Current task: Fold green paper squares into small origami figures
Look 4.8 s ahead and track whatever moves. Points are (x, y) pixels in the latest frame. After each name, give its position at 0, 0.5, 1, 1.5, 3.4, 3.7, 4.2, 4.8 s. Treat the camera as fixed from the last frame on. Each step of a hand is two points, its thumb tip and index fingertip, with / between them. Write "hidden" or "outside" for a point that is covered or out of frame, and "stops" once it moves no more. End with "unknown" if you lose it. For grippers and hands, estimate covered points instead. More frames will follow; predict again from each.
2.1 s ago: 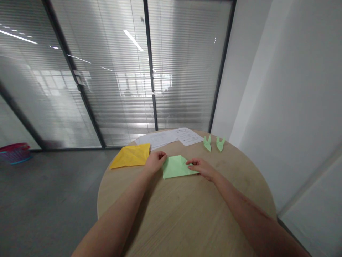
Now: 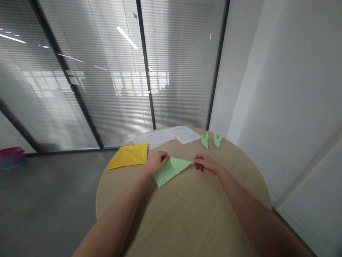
large green origami paper sheet: (171, 171) (176, 178) (176, 180) (174, 179) (176, 177) (176, 179) (178, 179) (178, 176)
left hand: (169, 157)/(169, 161) (175, 163)/(175, 167) (177, 166)/(177, 168) (175, 165)/(174, 168) (177, 162)/(175, 167) (176, 164)/(175, 169) (177, 166)/(176, 169) (177, 164)/(174, 167)
right hand: (193, 162)/(195, 164) (186, 164)/(184, 165) (183, 170)/(183, 171) (184, 170)/(183, 170) (184, 169)/(184, 169) stops

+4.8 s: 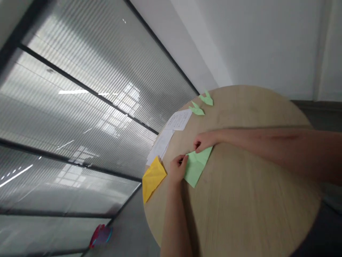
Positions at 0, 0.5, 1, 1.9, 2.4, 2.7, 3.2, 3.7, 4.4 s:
large green origami paper sheet: (197, 164) (197, 165) (193, 163) (178, 144) (183, 150) (189, 153) (190, 158) (190, 165) (188, 161)
left hand: (187, 156)/(189, 159) (188, 157)/(190, 160) (181, 157)/(183, 155) (180, 152)/(186, 150) (178, 155)/(182, 156) (180, 155)/(185, 159) (183, 155)/(187, 160) (178, 154)/(184, 156) (180, 154)/(184, 158)
right hand: (198, 152)/(198, 153) (197, 153)/(197, 154) (196, 153)/(197, 153) (187, 158)/(182, 156) (190, 134)/(189, 129) (190, 145)/(191, 146) (195, 152)/(192, 149) (196, 153)/(188, 153) (194, 145)/(184, 151)

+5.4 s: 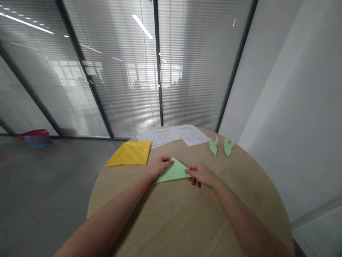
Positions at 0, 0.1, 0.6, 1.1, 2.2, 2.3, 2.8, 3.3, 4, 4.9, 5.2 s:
large green origami paper sheet: (174, 171) (173, 171) (173, 169) (174, 170) (174, 174) (174, 175) (175, 176) (178, 173) (180, 170) (186, 182) (187, 182)
left hand: (175, 162)/(174, 164) (175, 162)/(173, 164) (174, 161)/(173, 163) (174, 162)/(172, 165) (176, 167)/(176, 168) (176, 164)/(174, 169) (175, 163)/(174, 169) (178, 170)/(175, 174) (176, 165)/(172, 174) (182, 176)/(171, 181) (183, 176)/(174, 185)
right hand: (184, 171)/(187, 175) (184, 171)/(187, 175) (186, 171)/(183, 168) (185, 170)/(185, 173) (185, 179)/(183, 172) (185, 179)/(183, 172) (183, 174)/(186, 179) (185, 174)/(189, 178) (187, 173)/(190, 178) stops

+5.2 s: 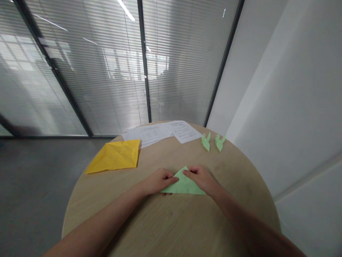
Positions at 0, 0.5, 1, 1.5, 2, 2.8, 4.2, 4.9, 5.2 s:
large green origami paper sheet: (184, 183) (191, 173) (183, 186) (177, 196) (176, 195) (169, 174) (177, 172) stops
left hand: (180, 179)/(170, 189) (172, 174)/(169, 184) (173, 168)/(173, 171) (178, 177)/(178, 180) (178, 176)/(178, 180) (166, 159)/(164, 164) (169, 165)/(167, 164) (170, 167)/(169, 166) (171, 167)/(169, 165)
right hand: (183, 172)/(185, 178) (192, 162)/(191, 168) (183, 174)/(186, 182) (177, 182)/(186, 189) (181, 179)/(180, 183) (192, 168)/(194, 173) (186, 173)/(184, 168) (185, 173)/(183, 171) (185, 174)/(183, 172)

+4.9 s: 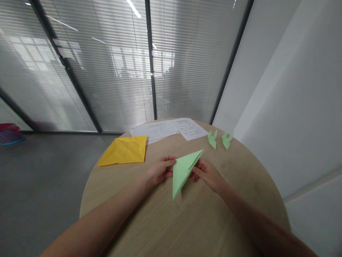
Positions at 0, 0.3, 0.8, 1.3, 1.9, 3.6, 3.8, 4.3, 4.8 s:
left hand: (176, 162)/(175, 161) (177, 162)/(176, 161) (177, 162)/(175, 161) (177, 162)/(175, 161) (182, 164)/(180, 162) (177, 166)/(181, 160) (179, 168)/(185, 163) (177, 168)/(178, 154) (175, 165)/(174, 167)
right hand: (192, 168)/(189, 167) (191, 169)/(189, 167) (191, 171)/(189, 167) (190, 172)/(188, 165) (188, 172)/(183, 164) (195, 163)/(188, 156) (192, 163)/(187, 158) (190, 166)/(185, 163) (191, 167)/(189, 160)

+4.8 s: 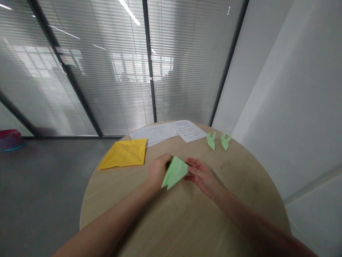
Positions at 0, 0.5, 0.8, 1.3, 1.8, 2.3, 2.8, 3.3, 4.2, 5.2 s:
large green origami paper sheet: (176, 172) (181, 175) (179, 176) (179, 176) (182, 172) (191, 174) (188, 168) (184, 179) (186, 183) (186, 186)
left hand: (174, 166)/(173, 169) (176, 163)/(180, 174) (174, 161)/(177, 174) (175, 162)/(182, 171) (174, 156)/(184, 168) (179, 162)/(180, 158) (183, 168)/(182, 172) (181, 169)/(183, 162) (184, 173)/(186, 172) (183, 170)/(184, 172)
right hand: (189, 168)/(188, 161) (190, 169)/(190, 161) (188, 175)/(188, 164) (188, 180)/(186, 168) (190, 171)/(189, 164) (195, 163)/(194, 160) (195, 161)/(190, 162) (191, 170)/(189, 169) (190, 174)/(184, 173) (190, 174)/(186, 175)

